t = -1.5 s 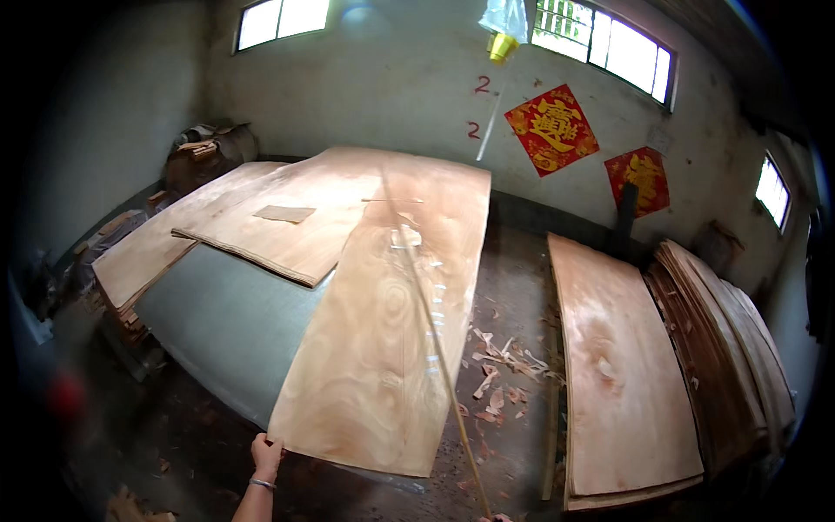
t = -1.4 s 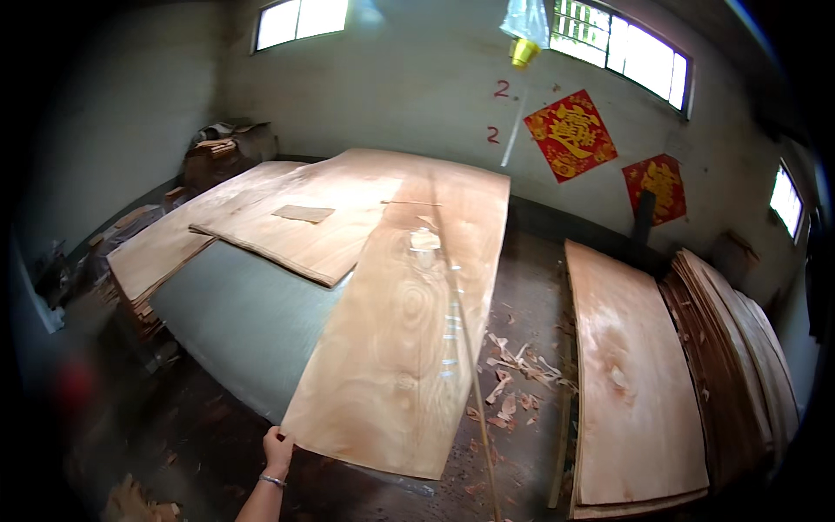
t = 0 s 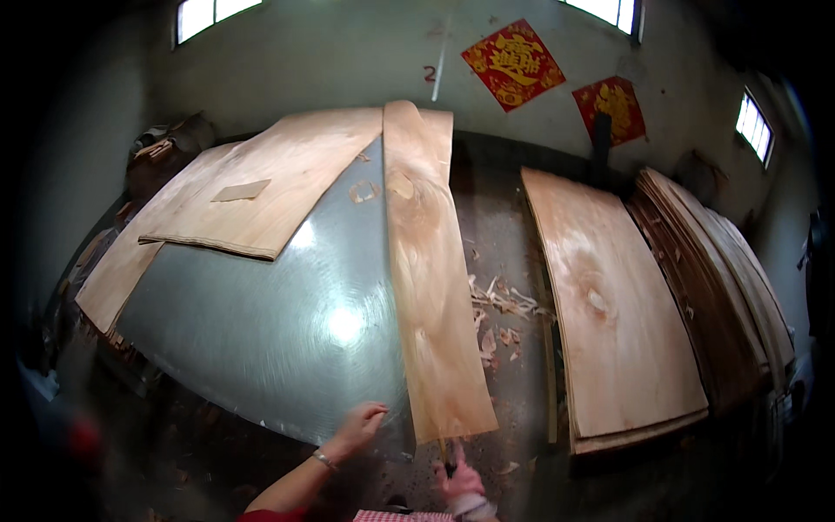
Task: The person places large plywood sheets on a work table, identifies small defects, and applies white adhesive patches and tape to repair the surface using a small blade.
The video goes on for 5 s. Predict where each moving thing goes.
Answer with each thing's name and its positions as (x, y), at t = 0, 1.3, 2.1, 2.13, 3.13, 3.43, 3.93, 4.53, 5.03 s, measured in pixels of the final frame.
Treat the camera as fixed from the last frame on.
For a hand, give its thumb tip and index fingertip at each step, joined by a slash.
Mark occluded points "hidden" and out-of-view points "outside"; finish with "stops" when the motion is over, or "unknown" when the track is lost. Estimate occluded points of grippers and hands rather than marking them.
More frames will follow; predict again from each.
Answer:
large veneer sheet: (431, 281) (553, 328) (630, 315) (632, 314) (675, 313) (655, 318) (631, 351) (620, 346) (616, 354)
long thin bamboo stick: (444, 450) outside (702, 456) (706, 452) hidden hidden hidden hidden hidden
green-handled knife: (450, 463) (580, 504) (699, 435) (703, 431) (724, 392) (706, 406) hidden hidden hidden
left hand: (382, 416)/(385, 412) (451, 510)/(449, 511) (488, 431)/(498, 430) (489, 428)/(498, 427) (598, 407)/(596, 404) (598, 425)/(595, 425) (589, 443)/(589, 445) (561, 459)/(562, 460) (549, 471)/(548, 473)
right hand: (434, 468)/(460, 441) (576, 485)/(571, 495) (696, 422)/(695, 428) (699, 418)/(698, 424) (721, 390)/(723, 391) (704, 405)/(706, 403) (692, 416)/(693, 415) (687, 427)/(686, 430) (687, 429)/(688, 431)

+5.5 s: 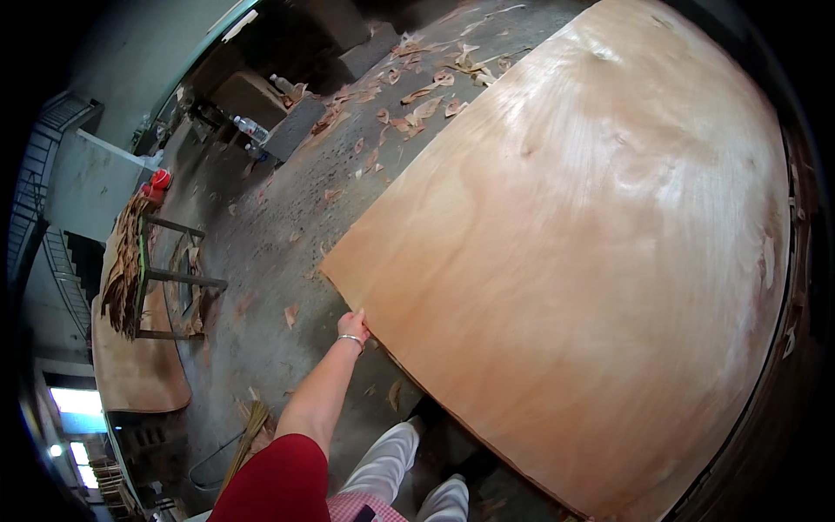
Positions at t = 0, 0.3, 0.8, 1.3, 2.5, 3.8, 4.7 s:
large veneer sheet: (587, 241) (568, 270) (572, 286) (632, 247) (625, 217) (636, 211) (639, 220)
long thin bamboo stick: hidden hidden outside hidden (703, 260) (695, 251) (688, 244)
green-handled knife: hidden hidden outside hidden (624, 433) (550, 505) hidden
left hand: (361, 307)/(363, 311) (361, 309)/(364, 313) (352, 308)/(351, 309) (441, 346)/(436, 324) (409, 371)/(410, 342) (477, 420)/(482, 389) (604, 486)/(598, 475)
right hand: (594, 515)/outside (595, 513)/(597, 514) (588, 518)/(587, 518) outside (623, 425)/(617, 429) (552, 493)/(543, 501) outside

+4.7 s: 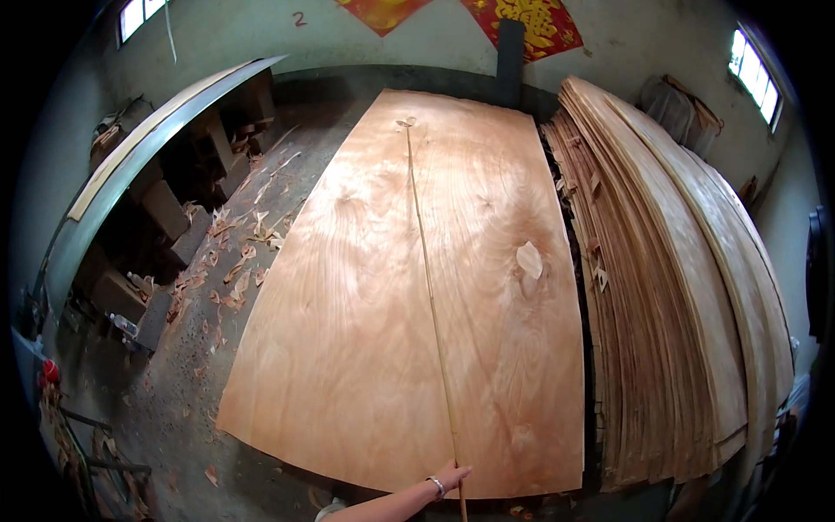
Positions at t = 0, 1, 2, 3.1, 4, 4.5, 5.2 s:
large veneer sheet: (150, 124) (150, 124) (150, 124) (150, 124) (108, 159) stops
long thin bamboo stick: (432, 300) (412, 278) (216, 198) (114, 145) (132, 155) (129, 154) (135, 150)
green-handled knife: hidden hidden hidden (136, 204) (151, 156) (115, 179) (115, 173)
ring-shaped veneer scrap: hidden hidden hidden (44, 171) (113, 157) (106, 150) (106, 150)
left hand: (471, 467)/(468, 464) (359, 502)/(361, 500) (184, 507)/(189, 508) (29, 224)/(31, 214) (82, 227)/(81, 227) (74, 205)/(73, 205) (68, 210)/(68, 208)
right hand: outside outside (306, 400)/(307, 411) (132, 206)/(137, 210) (144, 165)/(150, 162) (112, 177)/(123, 174) (114, 158)/(115, 161)

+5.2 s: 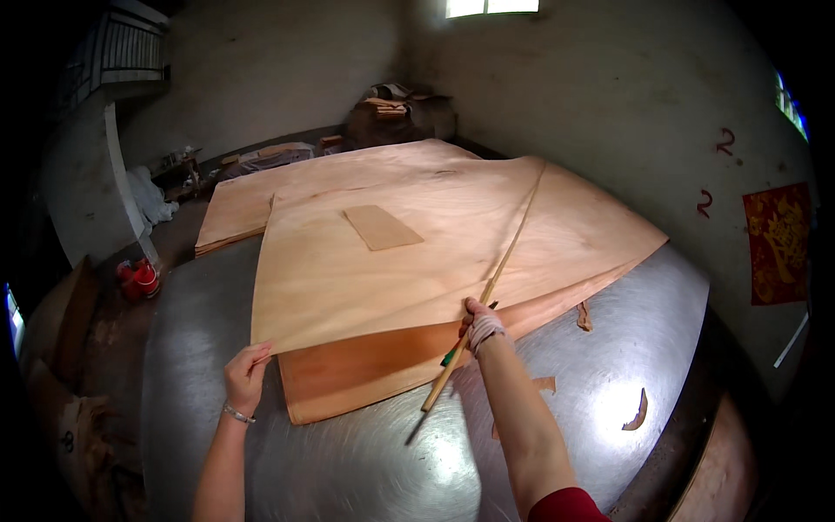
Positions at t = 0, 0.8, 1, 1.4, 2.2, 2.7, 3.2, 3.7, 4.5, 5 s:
large veneer sheet: (437, 241) (508, 363) (470, 438) outside outside (467, 487) (672, 260) stops
long thin bamboo stick: (497, 274) (622, 362) (593, 429) (557, 513) (420, 241) stops
green-handled knife: (457, 347) outside outside outside outside outside outside (696, 503) (697, 352) (645, 303)
small rectangular veneer piece: (382, 227) (382, 227) (382, 227) (382, 227) (382, 227) outside outside (556, 440) (676, 361) (634, 338)
left hand: (265, 358)/(267, 353) (254, 433)/(255, 417) (218, 460)/(219, 443) (166, 488)/(155, 468) outside outside outside (576, 444)/(563, 419) (682, 348)/(679, 352) (623, 317)/(621, 319)
right hand: (474, 299)/(471, 310) (612, 516)/outside outside outside outside outside outside (691, 500)/(688, 504) (693, 355)/(690, 355) (648, 308)/(644, 306)

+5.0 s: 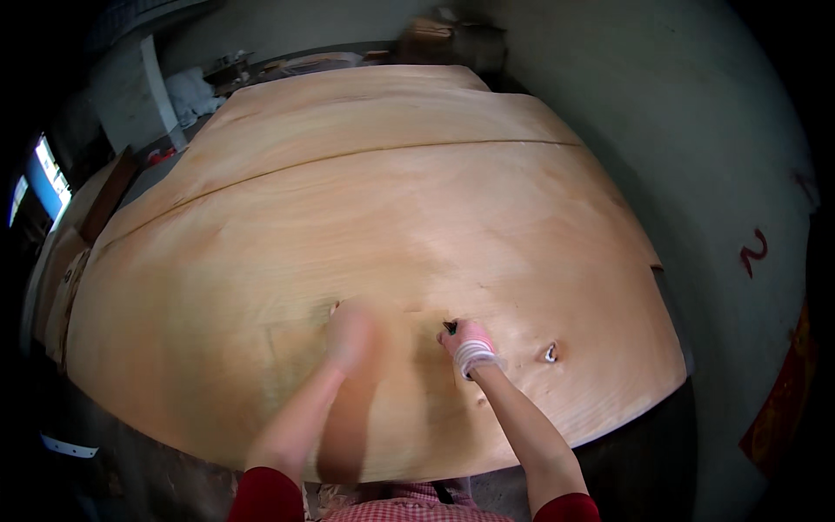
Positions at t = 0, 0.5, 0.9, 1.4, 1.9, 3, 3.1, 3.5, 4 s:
green-handled knife: (450, 328) (421, 338) (407, 345) (443, 311) (473, 352) (437, 341) (438, 343) (609, 314) (635, 346)
small rectangular veneer piece: (359, 359) (362, 361) (352, 365) (366, 363) (368, 365) (356, 360) (359, 360) (448, 356) (566, 381)
left hand: (367, 320)/(365, 321) (367, 327)/(376, 329) (373, 333)/(370, 323) (417, 352)/(413, 336) (420, 354)/(416, 337) (387, 361)/(386, 339) (381, 363)/(378, 340) (440, 368)/(434, 368) (542, 380)/(526, 338)
right hand: (442, 339)/(453, 332) (422, 348)/(431, 341) (416, 351)/(422, 351) (451, 316)/(450, 310) (454, 348)/(466, 353) (420, 353)/(429, 357) (422, 354)/(430, 357) (584, 317)/(582, 314) (629, 365)/(630, 361)

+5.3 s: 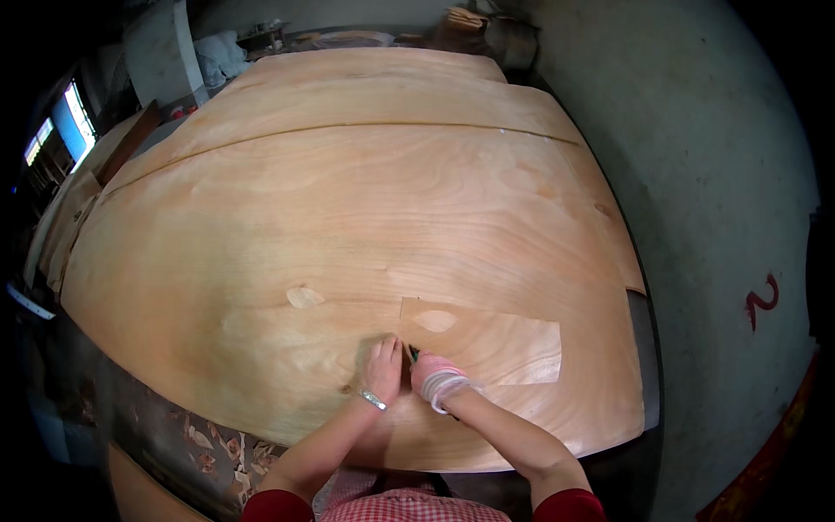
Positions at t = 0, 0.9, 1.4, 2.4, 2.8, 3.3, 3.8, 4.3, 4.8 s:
green-handled knife: (415, 355) (500, 348) (441, 344) (472, 405) (429, 369) (193, 167) hidden hidden (76, 275)
small rectangular veneer piece: (480, 343) (474, 343) (478, 344) (455, 376) (446, 395) (216, 215) (180, 214) stops
white perforated tape strip: (31, 304) (31, 304) (31, 304) (31, 304) (31, 304) (31, 304) hidden hidden (68, 336)
left hand: (398, 358)/(398, 344) (433, 384)/(436, 363) (435, 385)/(438, 364) (442, 375)/(439, 366) (422, 387)/(426, 370) (70, 396)/(57, 375) unknown
right hand: (417, 370)/(426, 365) (496, 357)/(494, 352) (466, 354)/(462, 343) (484, 411)/(486, 405) (435, 380)/(438, 368) (198, 180)/(203, 176) unknown

